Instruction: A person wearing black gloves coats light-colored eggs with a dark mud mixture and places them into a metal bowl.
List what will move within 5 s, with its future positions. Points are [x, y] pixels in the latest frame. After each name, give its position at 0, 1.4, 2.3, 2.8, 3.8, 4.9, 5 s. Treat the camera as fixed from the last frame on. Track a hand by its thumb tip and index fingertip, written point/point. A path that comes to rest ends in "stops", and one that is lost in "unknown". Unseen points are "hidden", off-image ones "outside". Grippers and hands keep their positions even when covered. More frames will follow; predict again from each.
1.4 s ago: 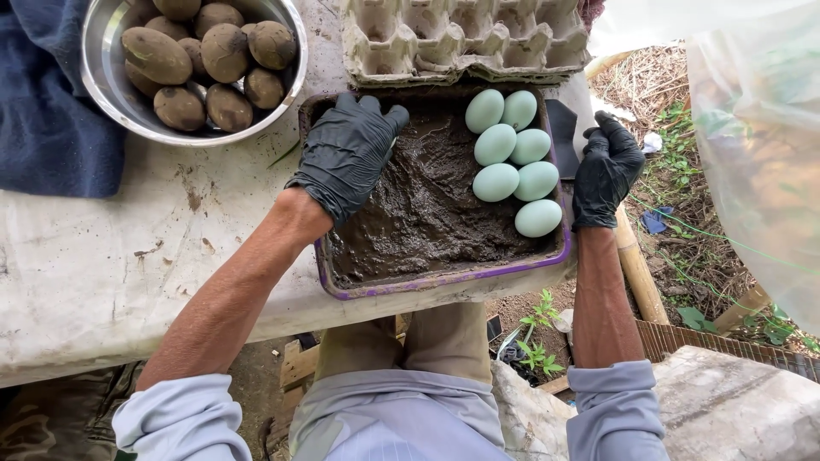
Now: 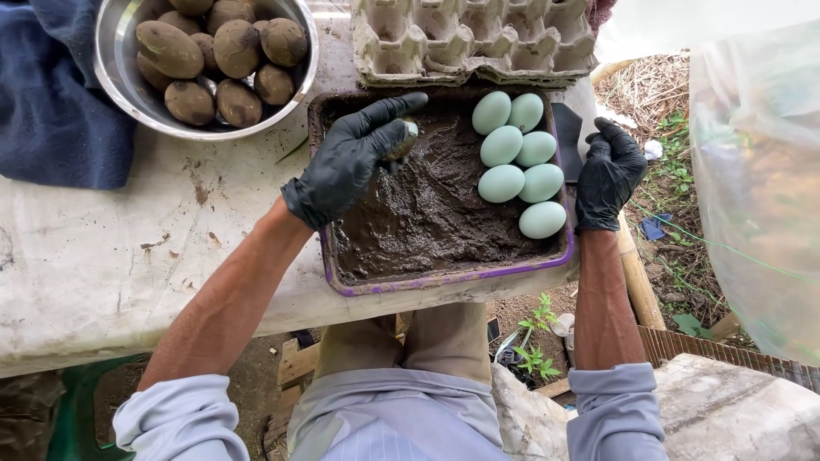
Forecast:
mud-coated egg: [400, 137] [390, 152] [379, 148] [383, 153] [389, 154] stops
left hand: [412, 128]/[420, 91] [417, 121]/[412, 130] [411, 167]/[404, 134] [410, 164]/[403, 149] [414, 135]/[419, 127] [426, 188]/[416, 134] [423, 180]/[402, 141]

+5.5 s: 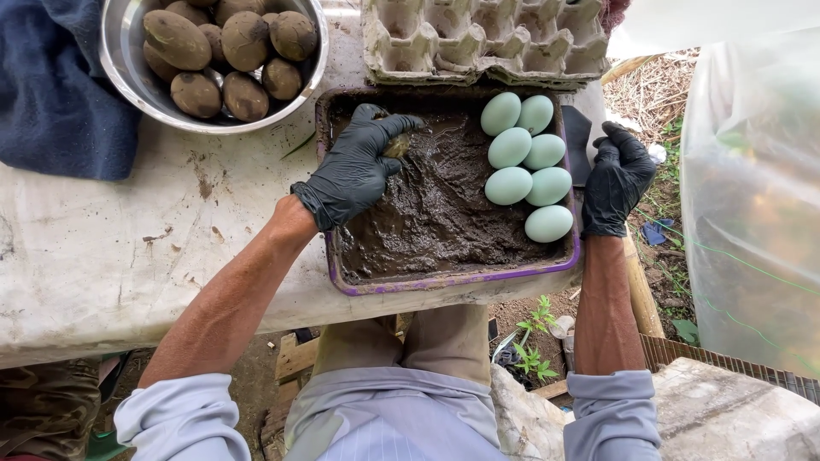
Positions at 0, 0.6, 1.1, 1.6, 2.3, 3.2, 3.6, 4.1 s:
mud-coated egg: [392, 141] [392, 144] [386, 123] [394, 127] [395, 132] [395, 134] [395, 145] [405, 145]
left hand: [410, 161]/[416, 124] [414, 146]/[419, 132] [423, 128]/[399, 114] [422, 155]/[422, 105] [433, 166]/[425, 107] [440, 156]/[425, 121] [429, 146]/[418, 147] [441, 180]/[435, 105]

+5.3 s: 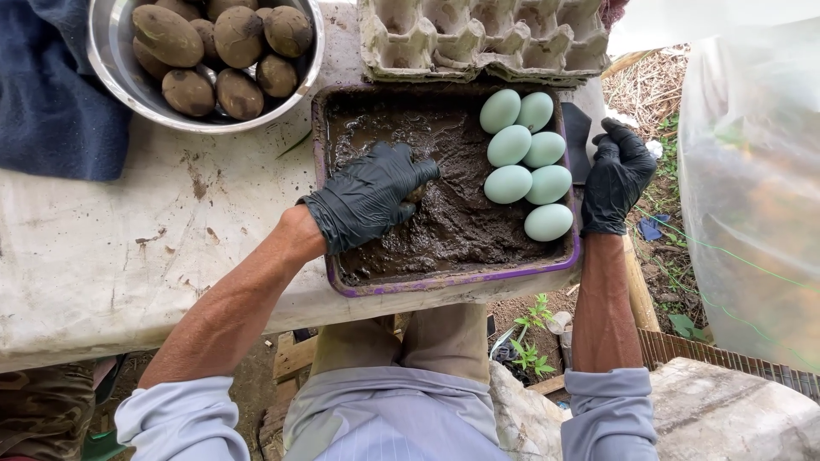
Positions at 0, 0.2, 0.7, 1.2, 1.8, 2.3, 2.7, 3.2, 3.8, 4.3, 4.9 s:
mud-coated egg: [410, 187] [403, 167] [389, 130] [403, 157] [392, 138] [411, 139] [411, 146] [408, 158] [409, 141] [395, 166] [396, 124]
left hand: [424, 204]/[435, 170] [426, 180]/[427, 150] [421, 159]/[416, 140] [434, 173]/[404, 140] [416, 157]/[399, 112] [421, 151]/[415, 123] [423, 169]/[418, 121] [434, 167]/[437, 161] [446, 182]/[434, 124] [439, 161]/[434, 129] [441, 154]/[418, 116]

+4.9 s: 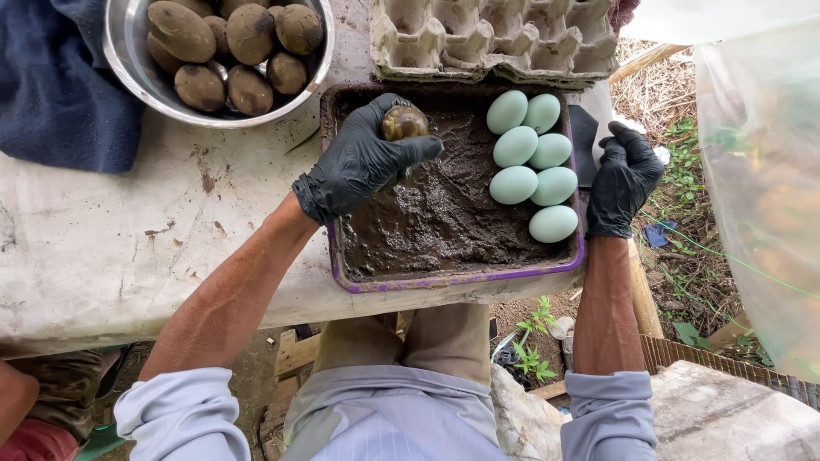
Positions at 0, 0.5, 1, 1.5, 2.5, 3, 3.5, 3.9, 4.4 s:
mud-coated egg: [404, 124] [400, 130] [402, 145] [400, 128] [397, 128] [384, 146] [390, 129] [402, 180] [409, 168]
left hand: [448, 154]/[426, 117] [427, 157]/[418, 101] [424, 127]/[423, 143] [424, 128]/[427, 116] [427, 157]/[424, 113] [402, 108]/[388, 144] [396, 153]/[401, 91] [413, 148]/[416, 134] [414, 175]/[428, 160]
right hand: [612, 143]/[607, 123] [612, 144]/[608, 124] [612, 143]/[607, 125] [611, 143]/[606, 123] [626, 133]/[629, 111] [629, 89]/[626, 76] [620, 89]/[613, 79] stops

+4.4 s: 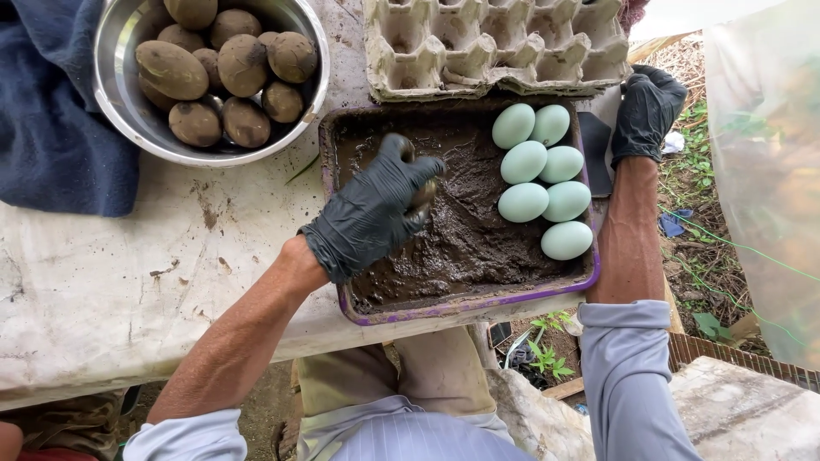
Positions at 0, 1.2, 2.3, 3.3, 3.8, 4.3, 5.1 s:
mud-coated egg: [418, 190] [277, 33] [262, 0] stops
pale blue-green egg: [523, 202] [523, 202] [523, 202] [427, 161] [394, 161] [405, 226] [416, 173]
left hand: [423, 194]/[437, 180] [296, 56]/[289, 12] [513, 194]/[531, 159] [430, 176]/[444, 138] [371, 173]/[419, 146] [419, 260]/[422, 236] [407, 191]/[434, 147]

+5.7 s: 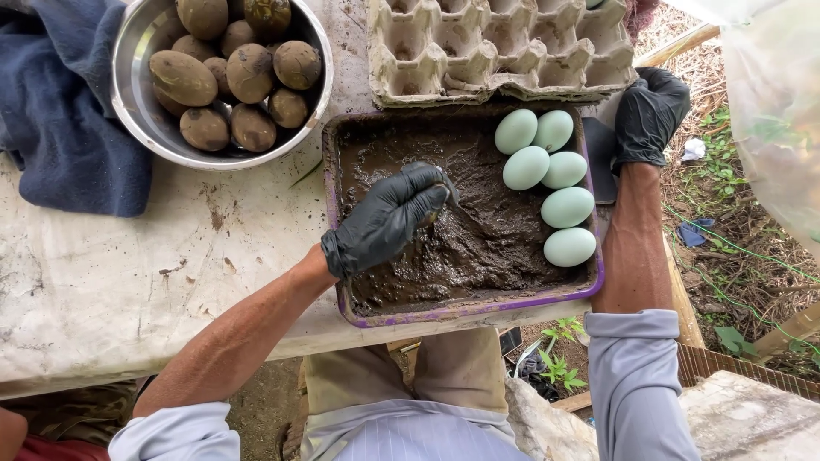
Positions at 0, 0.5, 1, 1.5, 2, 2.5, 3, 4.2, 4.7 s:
pale blue-green egg: [427, 205] [424, 189] [411, 177] [418, 190] [418, 180] [402, 182] [402, 187] [415, 174] [416, 192]
left hand: [445, 190]/[458, 207] [461, 225]/[450, 186] [432, 190]/[421, 162] [454, 214]/[450, 187] [437, 208]/[452, 156] [434, 159]/[401, 183] [385, 130]/[395, 189] [445, 188]/[438, 170] [427, 170]/[440, 186]

